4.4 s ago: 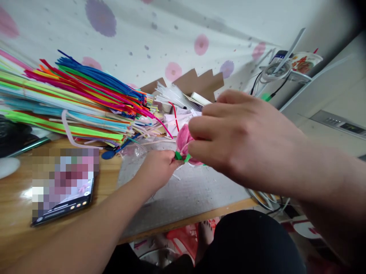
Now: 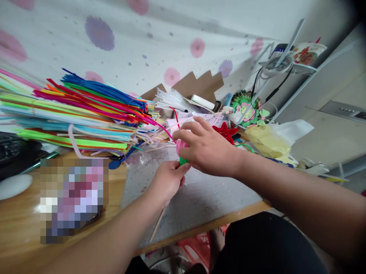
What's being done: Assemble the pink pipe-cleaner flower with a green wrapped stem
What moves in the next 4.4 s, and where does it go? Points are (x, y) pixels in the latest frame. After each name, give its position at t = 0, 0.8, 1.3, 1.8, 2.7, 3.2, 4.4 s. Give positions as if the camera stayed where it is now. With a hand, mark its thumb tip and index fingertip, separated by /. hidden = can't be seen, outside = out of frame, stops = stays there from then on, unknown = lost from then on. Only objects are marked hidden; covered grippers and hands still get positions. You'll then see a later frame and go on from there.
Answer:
pink pipe-cleaner flower on wooden stick: (181, 148) (181, 141) (182, 141) (190, 136) (191, 143) (195, 148) (200, 148)
green pipe cleaner: (183, 161) (178, 156) (178, 155) (178, 152) (192, 157) (212, 132) (271, 175)
left hand: (191, 163)/(184, 179) (187, 157)/(183, 176) (188, 158)/(184, 171) (187, 155)/(197, 161) (188, 164)/(183, 179) (192, 167)/(185, 180) (196, 163)/(196, 170)
right hand: (182, 156)/(184, 156) (190, 160)/(184, 160) (190, 160)/(182, 157) (211, 163)/(208, 159) (205, 176)/(204, 182) (208, 150)/(215, 158) (282, 180)/(278, 176)

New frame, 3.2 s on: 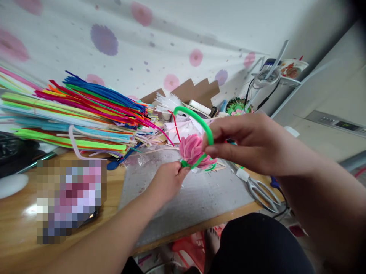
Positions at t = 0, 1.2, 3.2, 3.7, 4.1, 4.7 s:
pink pipe-cleaner flower on wooden stick: (193, 151) (197, 150) (186, 146) (190, 145) (191, 145) (193, 147)
green pipe cleaner: (208, 135) (258, 174) (182, 142) (191, 143) (191, 146) (197, 153)
blue hot glue gun: (274, 183) hidden (306, 167) (230, 177) (226, 179) (230, 181)
left hand: (189, 168)/(183, 181) (194, 164)/(193, 171) (186, 162)/(188, 167) (187, 162)/(193, 169) (188, 162)/(192, 172) (190, 164)/(191, 175)
right hand: (205, 151)/(210, 158) (267, 177)/(263, 174) (292, 171)/(287, 174) (219, 183)/(224, 186) (218, 183)/(225, 189) (222, 185)/(225, 188)

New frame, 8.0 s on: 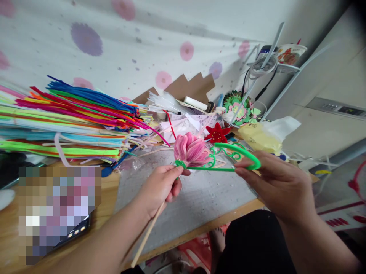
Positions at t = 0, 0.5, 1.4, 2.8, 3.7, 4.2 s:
pink pipe-cleaner flower on wooden stick: (189, 151) (188, 149) (203, 159) (199, 145) (187, 147) (204, 161)
green pipe cleaner: (237, 167) (250, 188) (179, 131) (189, 167) (197, 153) (185, 154)
left hand: (184, 166)/(189, 176) (182, 166)/(185, 174) (187, 179)/(182, 184) (188, 172)/(190, 185) (182, 166)/(185, 176) (187, 179)/(182, 188)
right hand: (237, 170)/(239, 173) (253, 193)/(255, 191) (171, 131)/(184, 134) (219, 149)/(215, 158) (209, 146)/(209, 150) (181, 143)/(184, 146)

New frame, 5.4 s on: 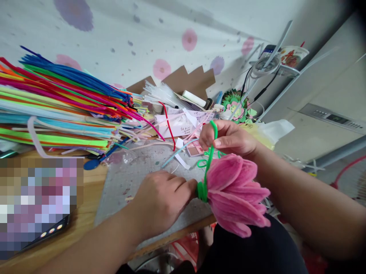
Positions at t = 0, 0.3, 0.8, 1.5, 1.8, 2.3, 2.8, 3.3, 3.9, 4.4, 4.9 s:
pink pipe-cleaner flower on wooden stick: (232, 193) (233, 191) (200, 144) (177, 134) (187, 139) (185, 137) (186, 139) (185, 143) (189, 151) (192, 163) (191, 164)
green pipe cleaner: (208, 166) (204, 171) (183, 164) (169, 151) (178, 157) (177, 156) (179, 157) (177, 162) (181, 160) (183, 163) (181, 163)
left hand: (190, 193)/(193, 189) (188, 191)/(191, 188) (183, 167)/(179, 187) (175, 156)/(177, 163) (182, 162)/(185, 172) (178, 161)/(172, 180) (177, 162)/(169, 178) (172, 166)/(166, 174) (171, 166)/(172, 168) (170, 168)/(172, 172) (171, 169)/(173, 172)
right hand: (214, 146)/(214, 144) (205, 148)/(205, 146) (207, 154)/(200, 153) (197, 162)/(191, 157) (177, 167)/(175, 167) (191, 159)/(190, 168) (201, 162)/(197, 165) (190, 163)/(191, 169) (187, 155)/(190, 158) (192, 159)/(192, 160) (187, 160)/(189, 163)

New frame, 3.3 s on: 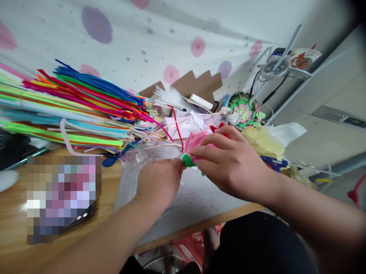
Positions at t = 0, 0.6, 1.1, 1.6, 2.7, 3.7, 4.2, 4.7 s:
pink pipe-cleaner flower on wooden stick: (194, 144) (199, 151) (201, 163) (201, 163) (184, 129) (214, 122) (238, 127) (231, 131)
green pipe cleaner: (188, 161) (192, 159) (193, 162) (191, 163) (186, 148) (206, 141) (227, 147) (224, 148)
left hand: (182, 165)/(176, 173) (182, 164)/(182, 167) (180, 167)/(182, 170) (181, 167)/(183, 171) (189, 161)/(179, 163) (206, 165)/(201, 179) (219, 166)/(213, 180) (223, 173)/(217, 176)
right hand: (201, 162)/(201, 168) (197, 155)/(200, 157) (201, 159)/(202, 160) (196, 159)/(198, 162) (191, 149)/(196, 152) (215, 142)/(214, 151) (235, 154)/(227, 156) (225, 162)/(225, 155)

